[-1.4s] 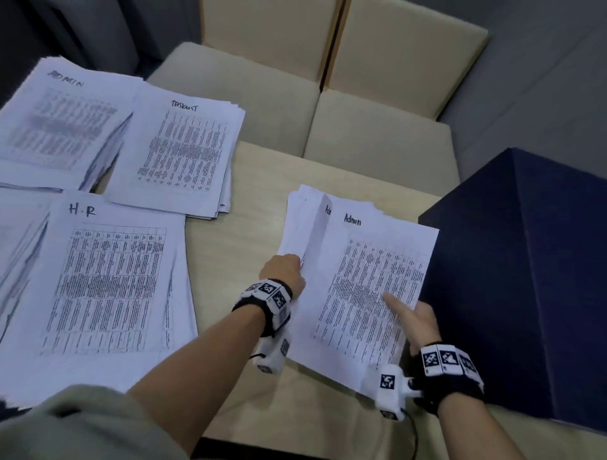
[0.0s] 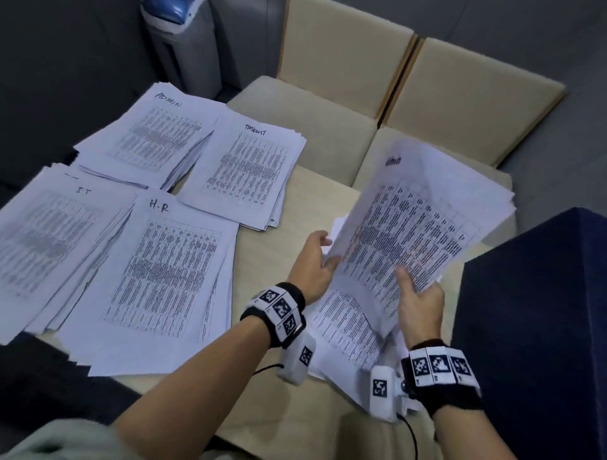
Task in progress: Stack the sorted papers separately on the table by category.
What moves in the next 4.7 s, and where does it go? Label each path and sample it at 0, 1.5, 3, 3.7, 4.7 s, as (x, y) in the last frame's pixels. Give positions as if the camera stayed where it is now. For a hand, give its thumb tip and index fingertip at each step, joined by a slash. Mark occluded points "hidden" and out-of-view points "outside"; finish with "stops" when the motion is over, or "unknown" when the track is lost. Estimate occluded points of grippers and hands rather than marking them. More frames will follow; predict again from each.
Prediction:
Admin papers: (410, 239) (158, 137) stops
I.T papers: hidden (371, 272) (348, 322) (365, 338) (349, 332)
left hand: (338, 254)/(327, 233) (102, 125)/(82, 112) (297, 280)/(277, 269) (301, 287)/(283, 276) (274, 263)/(269, 272)
right hand: (399, 257)/(410, 263) (265, 340)/(295, 327) (401, 316)/(397, 337) (395, 343)/(397, 336) (392, 329)/(394, 319)

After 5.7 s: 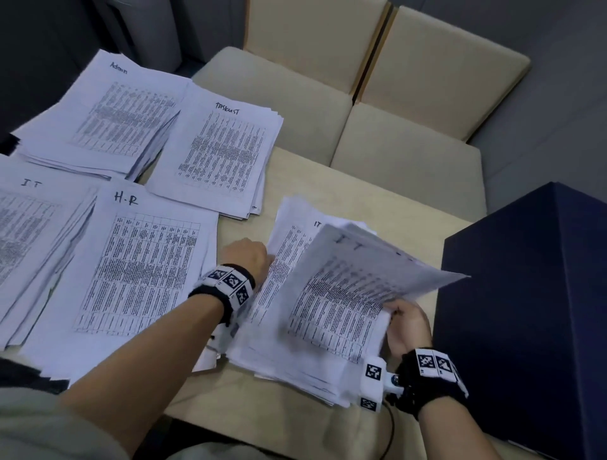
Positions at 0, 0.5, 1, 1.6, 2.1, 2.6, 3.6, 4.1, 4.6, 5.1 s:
I.T papers: (343, 308) (348, 290) (349, 314) (355, 313) (362, 219) (327, 197) outside (8, 260) stops
TASK LIST papers with blue heading: hidden hidden (320, 242) (320, 242) (320, 242) (320, 242) (320, 242) (320, 242) (347, 315) (337, 317)
left hand: (273, 251)/(252, 262) (276, 280)/(298, 280) (283, 269)/(265, 254) (280, 261)/(260, 253) (303, 202)/(301, 195) (257, 223)/(254, 214) outside (264, 259)/(256, 258) (270, 253)/(258, 262) (274, 281)/(292, 281)
right hand: (384, 305)/(387, 302) (378, 304)/(382, 301) (385, 315)/(390, 312) (387, 320)/(392, 314) (405, 230)/(412, 223) (340, 239)/(339, 241) (263, 274)/(268, 276) (346, 295)/(390, 318) (378, 314)/(385, 303) (364, 301)/(368, 295)

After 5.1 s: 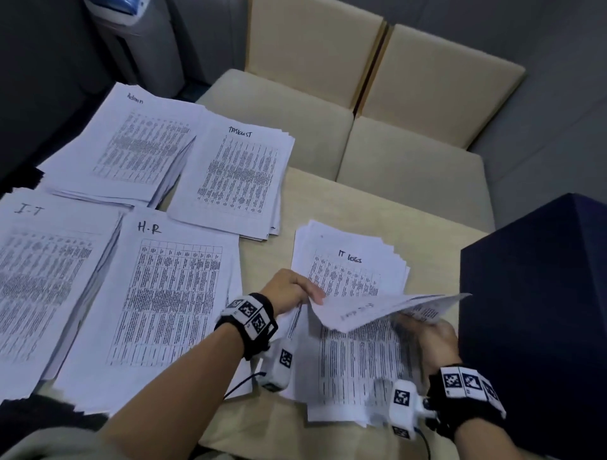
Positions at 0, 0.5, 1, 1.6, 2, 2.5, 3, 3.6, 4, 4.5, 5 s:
TASK LIST papers with blue heading: (368, 337) (374, 324) (359, 278) (175, 170) (238, 175) stops
IT logs papers: (346, 270) (346, 270) (346, 270) (346, 270) (346, 270) (346, 270) (366, 317) (393, 349) (388, 347) (409, 351) (403, 369)
left hand: (301, 302)/(320, 302) (292, 282)/(277, 284) (310, 258)/(308, 258) (127, 158)/(128, 161) (194, 166)/(192, 164) (283, 251)/(271, 251) (304, 284)/(282, 282) (300, 279)/(280, 287) (294, 296)/(323, 283) (299, 290)/(277, 286) (304, 308)/(335, 295)
right hand: (392, 319)/(394, 312) (397, 326)/(393, 319) (384, 262)/(384, 256) (329, 271)/(327, 271) (335, 280)/(334, 279) (354, 292)/(382, 317) (393, 313)/(396, 313) (403, 327)/(400, 321) (395, 317)/(389, 307) (403, 325)/(398, 320) (396, 318)/(398, 307)

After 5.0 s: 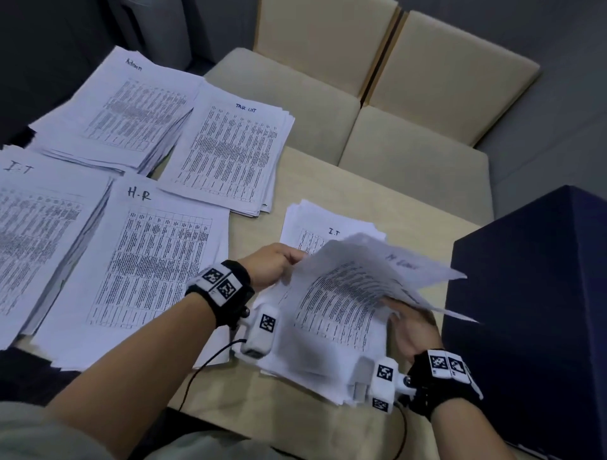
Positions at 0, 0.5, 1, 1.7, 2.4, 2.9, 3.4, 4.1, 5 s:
IT logs papers: (346, 305) (356, 317) (353, 299) (363, 291) (354, 295) (360, 291) (344, 295) (355, 304) (371, 209)
left hand: (286, 283)/(319, 273) (285, 262)/(269, 265) (303, 261)/(290, 273) (318, 251)/(317, 232) (310, 243)/(304, 233) (279, 224)/(288, 221) (292, 234)/(299, 243) (279, 284)/(304, 284) (307, 227)/(306, 226)
right hand: (380, 301)/(383, 291) (394, 315)/(397, 308) (387, 306)/(387, 304) (392, 306)/(394, 301) (383, 306)/(382, 301) (390, 307)/(393, 300) (386, 299)/(387, 291) (388, 300)/(392, 288) (382, 242)/(378, 242)

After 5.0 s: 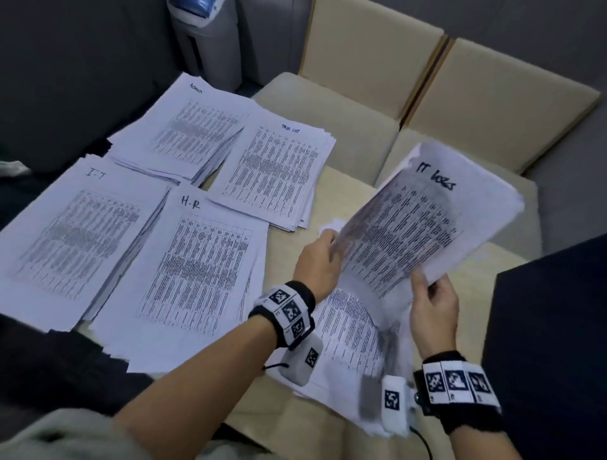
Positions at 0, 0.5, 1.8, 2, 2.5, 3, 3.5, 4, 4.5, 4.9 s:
IT logs papers: (408, 232) (298, 198) (74, 234) stops
Task List sheet with black heading: (346, 341) (346, 341) (346, 341) (346, 341) (365, 316) (387, 329) (360, 305) (211, 167) (210, 124) (267, 161)
left hand: (342, 246)/(342, 245) (228, 212)/(234, 223) (218, 213)/(215, 217) (301, 260)/(291, 253) (325, 273)/(310, 273) (319, 278)/(305, 273) (305, 264)/(300, 261) (137, 146)/(139, 152) (153, 99)/(154, 102) (222, 133)/(221, 133)
right hand: (419, 267)/(414, 267) (360, 216)/(335, 225) (319, 278)/(317, 278) (376, 300)/(388, 307) (393, 306)/(412, 318) (425, 343)/(426, 331) (387, 307)/(384, 305) (309, 275)/(305, 275) (271, 273)/(273, 274) (267, 269)/(272, 276)

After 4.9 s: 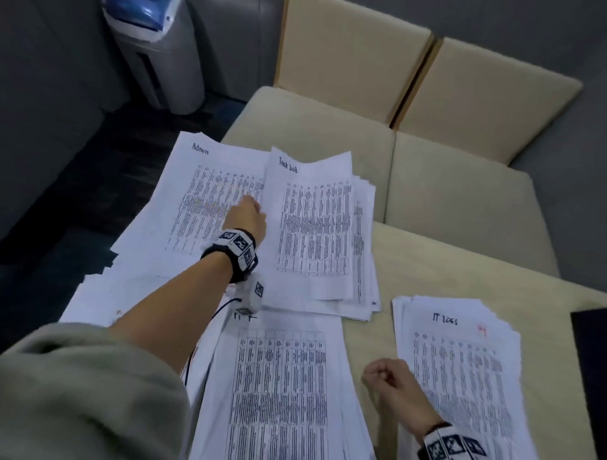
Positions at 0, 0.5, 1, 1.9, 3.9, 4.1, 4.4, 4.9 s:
IT LOGS papers with red mark: (457, 384) (457, 384) (517, 452) outside outside outside outside (456, 352)
left hand: (260, 212)/(258, 212) (371, 298)/(356, 293) (416, 389)/(386, 375) (441, 400)/(433, 388) (464, 438)/(484, 376) (501, 399)/(511, 378) (502, 365)/(453, 338) (352, 369)/(344, 362)
right hand: (362, 382)/(364, 384) (473, 373)/(502, 386) (543, 405)/(541, 429) (547, 437)/(529, 424) unknown

